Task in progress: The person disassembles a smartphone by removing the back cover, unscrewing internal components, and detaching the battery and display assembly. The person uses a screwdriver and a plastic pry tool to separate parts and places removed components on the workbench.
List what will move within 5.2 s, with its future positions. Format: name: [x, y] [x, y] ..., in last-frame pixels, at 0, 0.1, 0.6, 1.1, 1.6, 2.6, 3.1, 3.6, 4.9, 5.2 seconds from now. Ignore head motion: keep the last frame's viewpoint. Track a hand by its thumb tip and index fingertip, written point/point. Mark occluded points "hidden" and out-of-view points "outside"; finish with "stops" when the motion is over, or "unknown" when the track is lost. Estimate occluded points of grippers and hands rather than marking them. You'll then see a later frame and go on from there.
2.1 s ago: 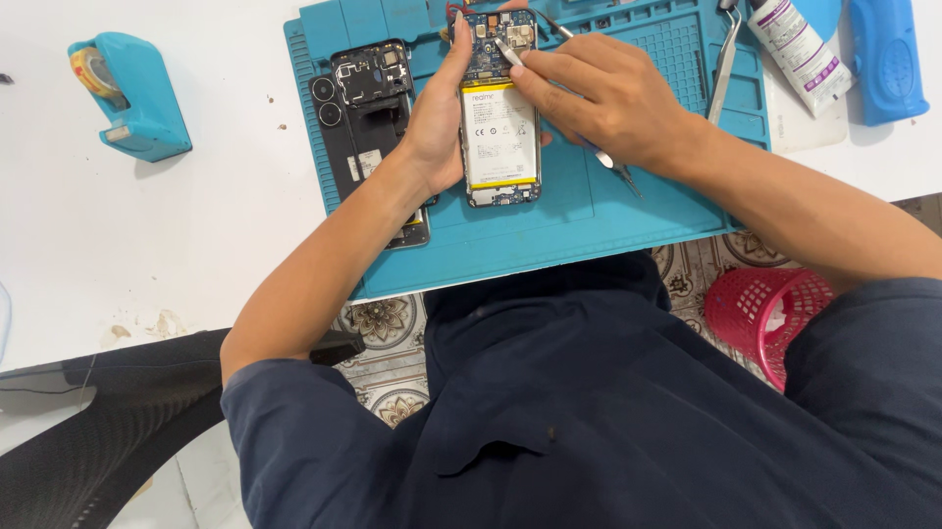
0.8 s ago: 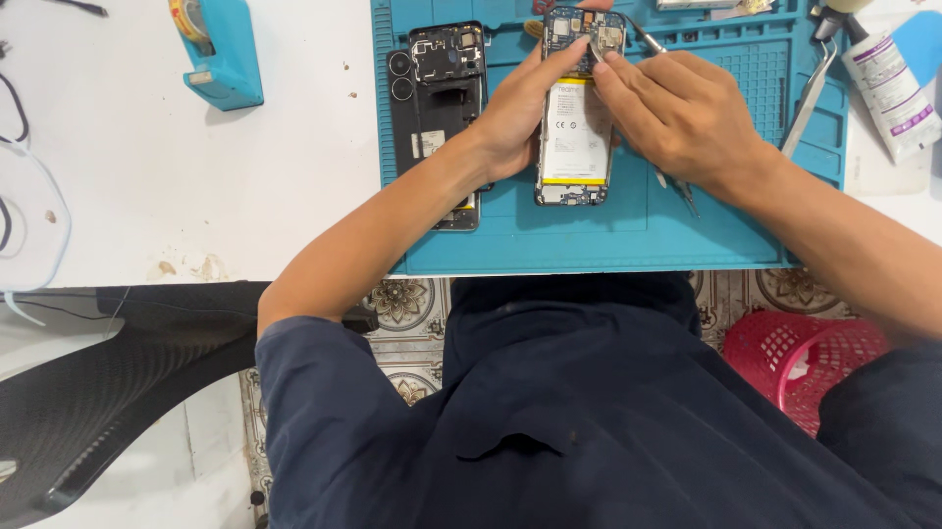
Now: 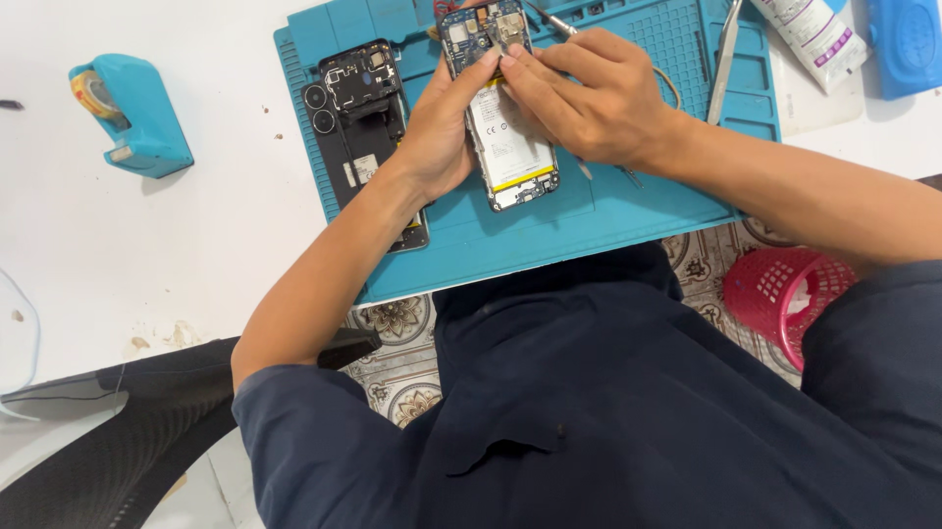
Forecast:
phone midframe with circuit board: [499, 106] [499, 107] [487, 104] [482, 107] [481, 106] [487, 113] [494, 119] [496, 120] [452, 84] [458, 79]
white and yellow phone battery: [509, 138] [509, 139] [493, 132] [484, 135] [484, 133] [489, 138] [493, 148] [493, 149] [460, 108] [469, 106]
blue pry tool: [580, 165] [578, 168] [575, 153] [579, 154] [583, 152] [579, 156] [564, 101] [573, 99] [568, 85] [570, 85]
left hand: [484, 58]/[499, 28] [482, 57]/[496, 23] [468, 55]/[491, 32] [456, 47]/[517, 65] [456, 47]/[516, 63] [457, 50]/[515, 56] [464, 46]/[538, 67] [455, 38]/[533, 64] [350, 24]/[478, 19] [365, 22]/[482, 7]
right hand: [519, 86]/[508, 56] [516, 86]/[509, 57] [513, 82]/[511, 49] [514, 90]/[517, 55] [520, 89]/[518, 53] [508, 81]/[514, 52] [534, 76]/[517, 29] [521, 82]/[517, 51] [559, 97]/[547, 76] [555, 95]/[553, 73]

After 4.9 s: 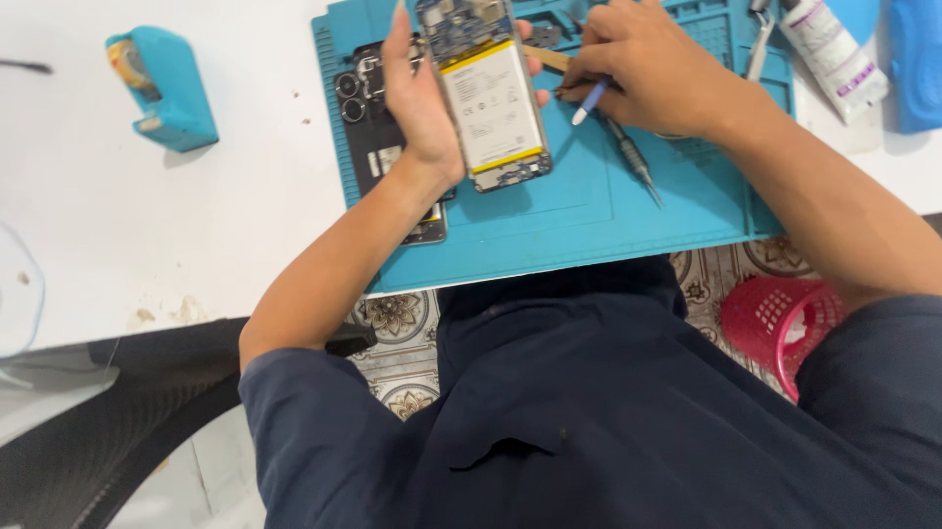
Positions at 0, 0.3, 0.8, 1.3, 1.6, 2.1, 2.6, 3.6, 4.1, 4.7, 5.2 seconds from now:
phone midframe with circuit board: [484, 85] [490, 81] [497, 84] [507, 93] [502, 96] [494, 96] [514, 120] stops
white and yellow phone battery: [490, 109] [497, 109] [503, 114] [509, 126] [505, 125] [501, 125] [516, 150] stops
blue pry tool: [593, 97] [595, 97] [583, 99] [607, 70] [613, 71] [623, 52] [702, 68] [685, 74] [668, 57] [668, 58] [688, 30]
wooden-handled brush: [548, 57] [548, 57] [548, 57] [548, 57] [565, 65] [566, 31] outside stops
left hand: [393, 18]/[516, 24] [406, 18]/[520, 13] [416, 19]/[529, 15] [439, 24]/[543, 34] [430, 26]/[539, 28] [414, 27]/[529, 25] [459, 33]/[553, 15] [545, 107]/[555, 26] [520, 94]/[561, 26] [496, 68]/[560, 28] [488, 60]/[562, 22]
right hand: [583, 107]/[574, 87] [579, 106]/[579, 84] [598, 89]/[582, 78] [591, 53]/[585, 36] [585, 72]/[597, 53] [594, 46]/[606, 33] [664, 34]/[617, 41] [604, 47]/[598, 91] [598, 36]/[587, 80] [604, 42]/[591, 87] outside/[613, 47]

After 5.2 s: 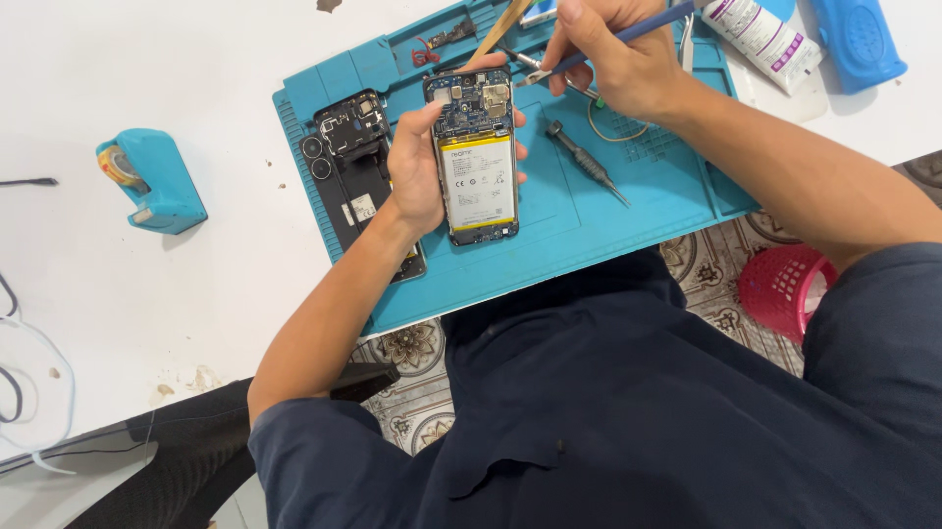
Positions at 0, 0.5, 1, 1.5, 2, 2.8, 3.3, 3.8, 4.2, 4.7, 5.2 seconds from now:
phone midframe with circuit board: [474, 153] [460, 139] [466, 142] [466, 144] [436, 131] [339, 92] [350, 91] [344, 94] stops
white and yellow phone battery: [480, 182] [472, 167] [475, 172] [477, 174] [484, 154] [493, 161] [442, 172] stops
blue pry tool: [618, 38] [565, 145] [545, 133] [531, 124] [538, 101] [514, 106] [455, 109] [473, 118] [479, 141] [461, 172] [496, 171]
left hand: [434, 103]/[498, 54] [384, 82]/[457, 33] [392, 88]/[471, 45] [388, 89]/[470, 46] [366, 81]/[443, 38] [235, 83]/[318, 35] [239, 66]/[314, 47] unknown
right hand: [568, 8]/[554, 65] [513, 116]/[489, 89] [507, 123]/[505, 111] [519, 115]/[512, 107] [511, 109]/[515, 88] [503, 122]/[501, 107] [458, 134]/[442, 111] [483, 124]/[443, 93] [491, 133]/[453, 103] [484, 146]/[439, 108] [508, 167]/[482, 132]

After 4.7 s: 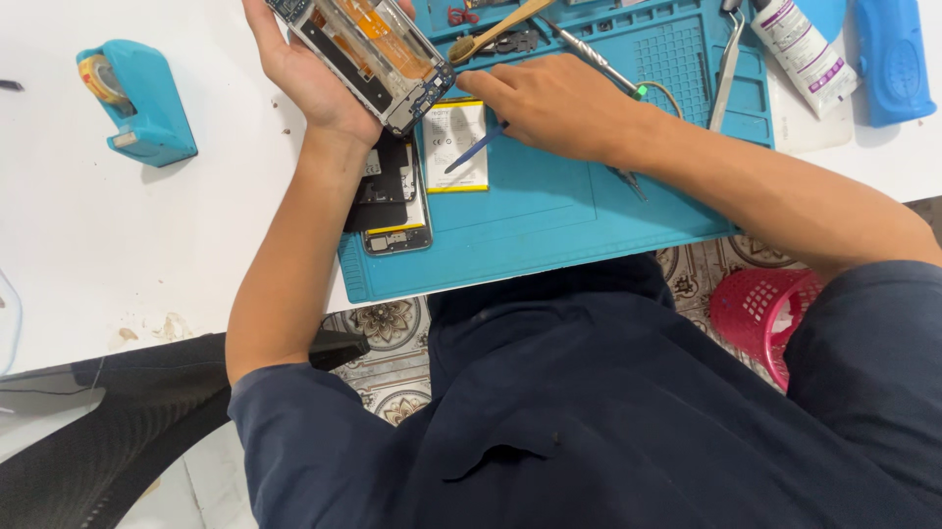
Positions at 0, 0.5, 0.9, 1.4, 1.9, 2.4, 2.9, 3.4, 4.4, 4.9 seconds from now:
phone midframe with circuit board: [361, 44] [361, 43] [375, 50] [423, 72] [463, 98] [407, 66] [390, 62] [392, 64] [381, 58] [370, 50]
blue pry tool: [477, 147] [514, 151] [484, 160] outside [634, 34] [615, 92] [555, 152] [548, 150] [570, 138] [532, 151]
left hand: outside outside outside/[366, 2] [316, 2]/[444, 2] [403, 38]/[493, 10] [341, 24]/[415, 1] [324, 22]/[395, 6] [328, 21]/[401, 13] [316, 12]/[382, 7] [293, 9]/outside
right hand: [504, 123]/[465, 75] [527, 149]/[507, 108] [492, 175]/[496, 132] [567, 45]/[576, 49] [607, 36]/[576, 34] [564, 88]/[551, 94] [513, 167]/[492, 153] [510, 168]/[490, 152] [527, 129]/[518, 122] [565, 94]/[573, 63]

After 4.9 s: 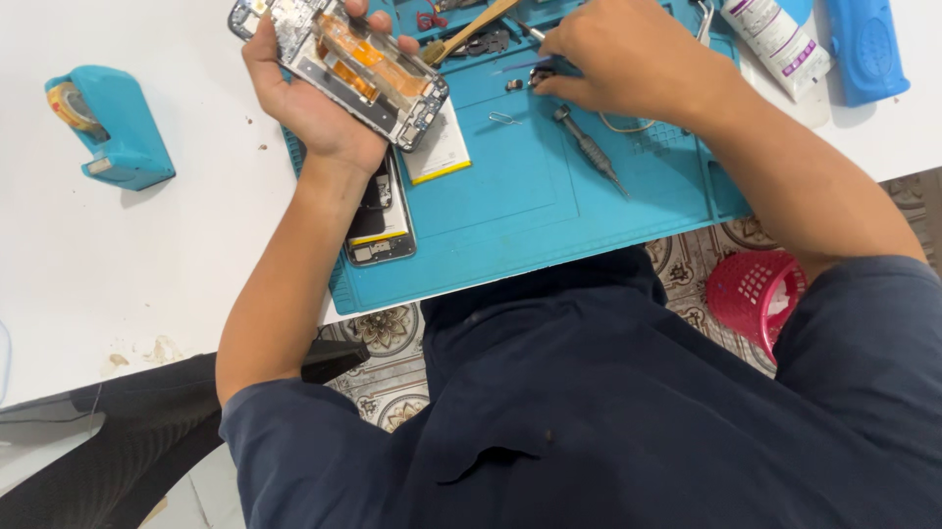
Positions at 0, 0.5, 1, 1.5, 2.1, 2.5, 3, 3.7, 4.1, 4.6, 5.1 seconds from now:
phone midframe with circuit board: [341, 59] [330, 52] [362, 64] [356, 63] [351, 59] [354, 56] [362, 61] [383, 65] [385, 62] [390, 63] [417, 52]
blue pry tool: [512, 150] [483, 162] [532, 101] [548, 131] [539, 154] [574, 179] [527, 174] [541, 175] [535, 168] [529, 160] [522, 118]
left hand: [261, 22]/[341, 6] [248, 18]/[321, 1] [267, 16]/[369, 13] [259, 16]/[352, 8] [253, 16]/[345, 5] [255, 17]/outside [261, 18]/[344, 2] [342, 46]/outside [400, 83]/[436, 6] [319, 36]/outside [375, 59]/[432, 7]
right hand: [543, 91]/[549, 59] [503, 131]/[474, 110] [526, 81]/[496, 63] [491, 138]/[484, 111] [497, 141]/[480, 121] [485, 131]/[474, 109] [498, 128]/[457, 120] [504, 124]/[477, 113] [491, 118]/[466, 105] [483, 159]/[463, 103] [474, 145]/[480, 25]

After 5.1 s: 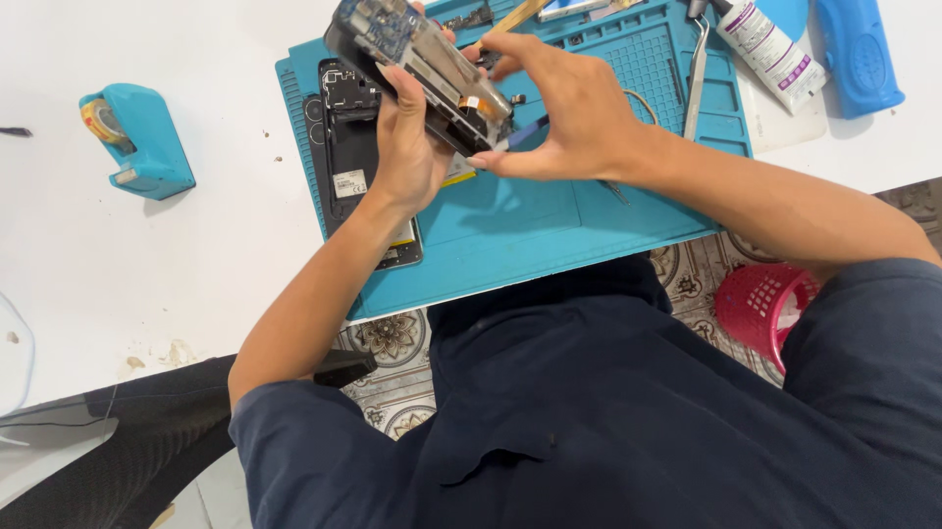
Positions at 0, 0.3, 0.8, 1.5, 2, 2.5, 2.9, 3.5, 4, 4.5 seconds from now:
phone midframe with circuit board: [427, 71] [454, 45] [532, 31] [527, 36] [526, 40] [489, 55] [456, 63] [441, 56] [452, 91] [452, 113]
display panel with orange flex cable: [386, 91] [427, 94] [461, 128] [444, 182] [441, 184] [433, 193] stops
blue pry tool: [527, 132] [544, 97] hidden hidden [582, 92] [577, 108] [561, 130] [560, 116] [560, 105] [604, 62]
left hand: [388, 78]/[442, 29] [371, 65]/[444, 31] [456, 75]/[449, 30] [445, 128]/[424, 99] [456, 117]/[434, 105] [481, 122]/[435, 45] [449, 125]/[446, 14] [384, 143]/[436, 16] [371, 81]/[463, 29] [351, 53]/[465, 44]
right hand: [481, 158]/[487, 45] [501, 119]/[502, 38] [538, 87]/[542, 2] [532, 90]/[538, 12] [537, 98]/[539, 15] [526, 122]/[537, 30] [516, 145]/[504, 78] [522, 132]/[498, 96] [522, 98]/[526, 132] [654, 37]/[574, 59]

